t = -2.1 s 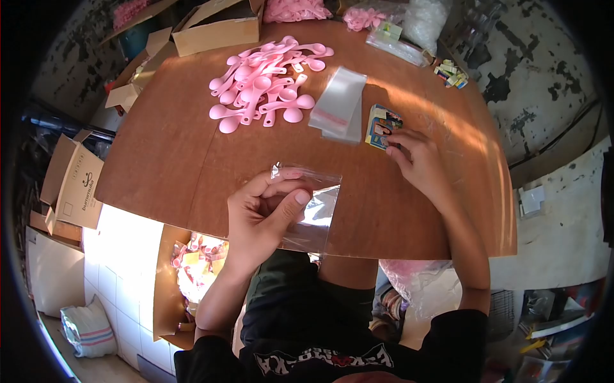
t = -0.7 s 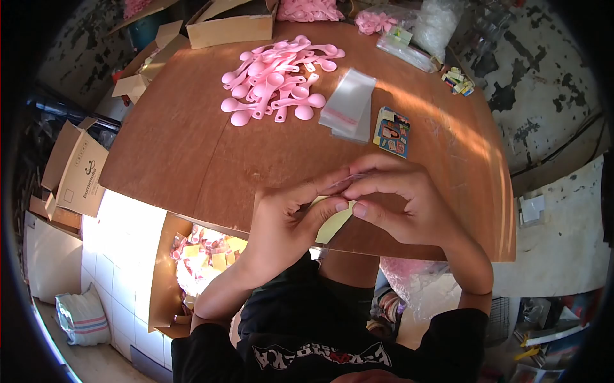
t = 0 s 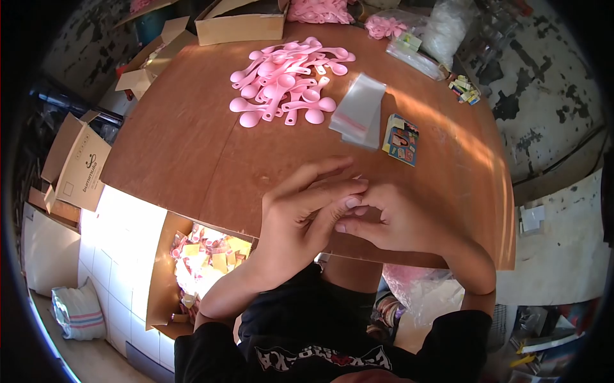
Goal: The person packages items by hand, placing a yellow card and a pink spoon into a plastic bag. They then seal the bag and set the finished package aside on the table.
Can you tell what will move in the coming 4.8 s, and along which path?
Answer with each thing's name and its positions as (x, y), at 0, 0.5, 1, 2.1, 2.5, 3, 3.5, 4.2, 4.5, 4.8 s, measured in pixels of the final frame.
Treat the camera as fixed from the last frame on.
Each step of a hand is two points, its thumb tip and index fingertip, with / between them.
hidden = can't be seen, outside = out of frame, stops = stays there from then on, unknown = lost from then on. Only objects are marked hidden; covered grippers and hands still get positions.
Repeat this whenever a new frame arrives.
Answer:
clear plastic bag: (347, 211) (304, 187) (303, 192) (365, 217) (373, 211) (374, 213) (402, 160) (376, 229) (380, 236) (394, 236)
yellow card with printed front: (318, 221) (300, 216) (297, 220) (345, 238) (354, 235) (362, 240) (359, 247) (355, 258) (357, 265) (361, 269)
pink plastic spoon: (316, 90) (316, 90) (317, 89) (411, 168) (397, 190) (381, 208) (397, 158) (361, 232) (363, 238) (364, 244)
left hand: (350, 199)/(360, 183) (322, 211)/(309, 169) (318, 211)/(307, 174) (363, 243)/(367, 188) (373, 242)/(376, 190) (371, 226)/(378, 192) (368, 205)/(359, 150) (369, 201)/(379, 184) (370, 219)/(383, 203) (371, 211)/(388, 197)
right hand: (345, 227)/(343, 213) (333, 158)/(320, 157) (322, 89)/(316, 79) (453, 150)/(431, 149) (425, 165)/(409, 170) (396, 195)/(397, 185) (418, 166)/(418, 152) (394, 193)/(398, 182) (403, 202)/(405, 199) (508, 180)/(496, 175)

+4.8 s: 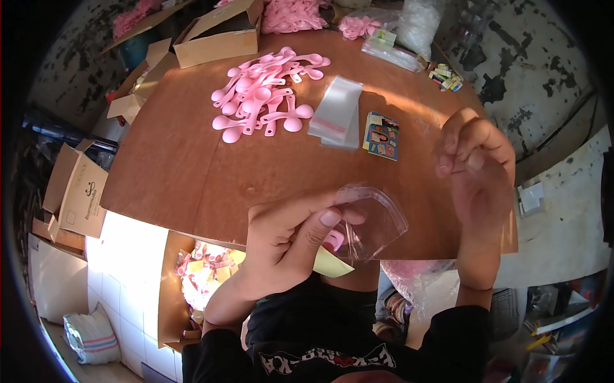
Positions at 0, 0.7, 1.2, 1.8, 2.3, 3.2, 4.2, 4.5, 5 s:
clear plastic bag: (360, 230) (364, 223) (369, 237) (351, 197) (399, 171) (335, 184) (329, 205) (326, 205) (322, 208)
yellow card with printed front: (330, 264) (345, 255) (341, 269) (333, 224) (380, 186) (326, 203) (328, 217) (323, 218) (321, 217)
pink plastic spoon: (333, 240) (342, 245) (348, 248) (332, 203) (390, 174) (329, 176) (327, 188) (323, 190) (321, 189)
left hand: (333, 208)/(351, 192) (346, 206)/(362, 184) (356, 223)/(370, 204) (326, 183)/(329, 171) (348, 191)/(331, 137) (335, 188)/(325, 155) (305, 177)/(308, 166) (300, 183)/(310, 173) (298, 189)/(307, 179)
right hand: (472, 158)/(458, 154) (377, 191)/(382, 181) (400, 192)/(405, 189) (458, 127)/(456, 121) (417, 156)/(416, 136) (351, 196)/(341, 159) (354, 179)/(346, 170) (353, 185)/(344, 182) (351, 192)/(342, 186)

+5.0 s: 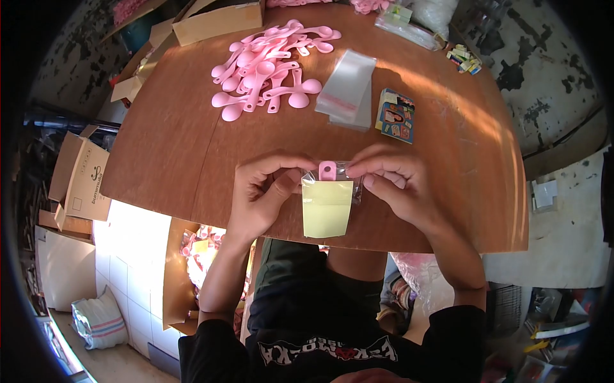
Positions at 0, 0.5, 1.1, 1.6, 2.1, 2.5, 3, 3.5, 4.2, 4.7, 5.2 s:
clear plastic bag: (328, 197) (289, 252) hidden hidden hidden hidden hidden hidden hidden hidden hidden
yellow card with printed front: (326, 208) (285, 263) hidden hidden hidden hidden hidden hidden hidden hidden hidden
pink plastic spoon: (327, 176) (285, 233) hidden hidden hidden hidden hidden hidden hidden hidden hidden
clear plastic bag: hidden (344, 81) (344, 82) (330, 210) (332, 192) (326, 184) (351, 184) (356, 188) (380, 192) (303, 188) (267, 190)
yellow card with printed front: (396, 116) (396, 116) (396, 116) (396, 116) (399, 113) (398, 115) (378, 108) (359, 178) (324, 206) (303, 222) (275, 225)
pink plastic spoon: (296, 89) (296, 89) (296, 89) (296, 89) (296, 89) (296, 89) (296, 89) (296, 89) (296, 89) (296, 89) (282, 88)
left hand: (301, 176)/(311, 164) (274, 255)/(269, 224) (236, 268)/(224, 246) (300, 212)/(298, 179) (313, 193)/(309, 180) (310, 190)/(306, 169) (338, 183)/(332, 155) (355, 186)/(353, 163) (376, 208)/(376, 169) (321, 202)/(301, 161) (294, 202)/(270, 163)
right hand: (361, 180)/(351, 174) (347, 193)/(338, 170) (350, 100)/(349, 100) (346, 205)/(348, 202) (401, 144)/(398, 124) (407, 130)/(408, 126) (432, 90)/(422, 80) (387, 153)/(383, 141) (382, 223)/(363, 201) (309, 95)/(304, 87) (281, 94)/(275, 82)

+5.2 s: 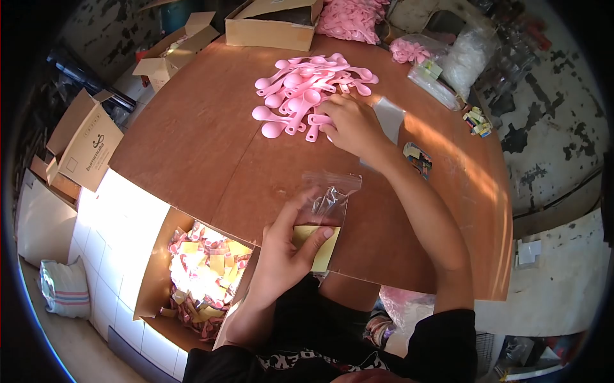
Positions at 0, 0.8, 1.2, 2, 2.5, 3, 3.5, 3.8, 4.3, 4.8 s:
clear plastic bag: (323, 216) (363, 216) (367, 214) (378, 240) (380, 237) (367, 240) (387, 254) (387, 247) (393, 234) (423, 186)
yellow card with printed front: (315, 247) (357, 248) (369, 246) (369, 282) (380, 275) (391, 267) (392, 273) (394, 274) (385, 259) (408, 196)
pink plastic spoon: (324, 120) (394, 169) (372, 200) (362, 219) (357, 235) (351, 253) (340, 243) (341, 246) (356, 225) (411, 181)
left hand: (330, 230)/(317, 190) (365, 235)/(354, 185) (375, 231)/(363, 176) (379, 223)/(382, 196) (369, 238)/(379, 216) (354, 241)/(338, 196) (369, 249)/(361, 216) (371, 250)/(364, 216) (383, 229)/(383, 213) (364, 199)/(357, 151)
right hand: (325, 126)/(322, 113) (412, 156)/(427, 132) (392, 175)/(393, 164) (403, 210)/(402, 198) (407, 212)/(411, 208) (549, 212)/(543, 210) (498, 371)/(495, 347) unknown

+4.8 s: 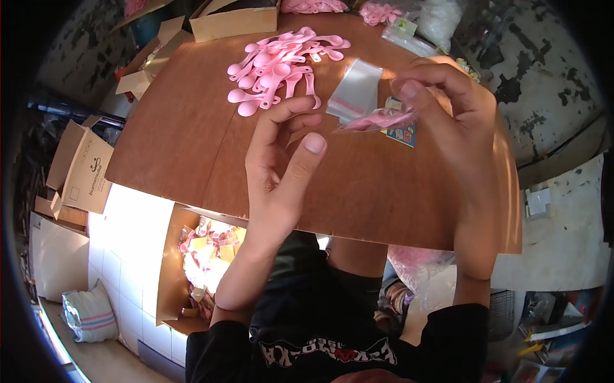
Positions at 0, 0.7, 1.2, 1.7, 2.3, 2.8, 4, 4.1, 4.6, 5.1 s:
clear plastic bag: (382, 117) (387, 184) (378, 182) (373, 186) (369, 200) (356, 237) hidden hidden hidden hidden
yellow card with printed front: (365, 129) (372, 207) (367, 207) (367, 208) (367, 210) (354, 247) hidden hidden hidden hidden
pink plastic spoon: (376, 121) (368, 159) (364, 177) (360, 174) (359, 179) (349, 225) hidden hidden hidden hidden
clear plastic bag: hidden hidden hidden hidden hidden (364, 87) (363, 86) (366, 87) (367, 89) (396, 115)
left hand: (314, 139)/(308, 98) (370, 187)/(371, 168) (360, 171)/(363, 161) (353, 167)/(360, 157) (339, 173)/(358, 170) (347, 243)/(357, 217) (337, 279)/(350, 256) (351, 260)/(357, 237) (355, 156)/(358, 136) (359, 141)/(360, 113)
right hand: (426, 77)/(423, 72) (407, 157)/(400, 146) (393, 173)/(388, 164) (397, 174)/(392, 162) (398, 181)/(391, 179) (379, 239)/(385, 222) (360, 100)/(362, 103) (362, 97)/(362, 99) (364, 101)/(363, 100) (385, 119)/(377, 113)

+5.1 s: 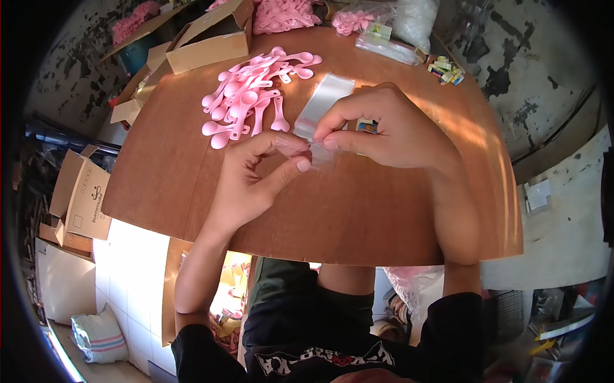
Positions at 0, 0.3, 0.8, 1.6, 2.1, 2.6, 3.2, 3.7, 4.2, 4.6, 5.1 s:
clear plastic bag: (315, 151) (275, 189) (278, 187) (257, 201) (257, 207) (248, 218) (215, 211) (218, 211) (271, 194) (292, 188) (252, 160)
yellow card with printed front: hidden (367, 135) (368, 134) (295, 166) (284, 203) (279, 221) (249, 235) (249, 239) (280, 224) (289, 220) (275, 171)
pink plastic spoon: (279, 114) (279, 114) (279, 114) (279, 114) (279, 114) (279, 114) (278, 117) (287, 105) (328, 113) (304, 152) (320, 150)
left hand: (309, 171)/(307, 142) (285, 178)/(284, 167) (285, 181)/(279, 162) (293, 184)/(288, 158) (302, 186)/(299, 163) (313, 203)/(287, 170) (268, 219)/(255, 194) (267, 222)/(248, 186) (299, 204)/(280, 170) (309, 206)/(285, 164) (301, 211)/(253, 154)
right hand: (329, 146)/(320, 141) (368, 152)/(366, 141) (379, 151)/(379, 142) (321, 137)/(318, 127) (318, 197)/(304, 183) (312, 201)/(304, 198) (272, 102)/(278, 93) (279, 97)/(281, 93) (349, 89)/(343, 61) (310, 141)/(311, 100) (321, 149)/(314, 137)

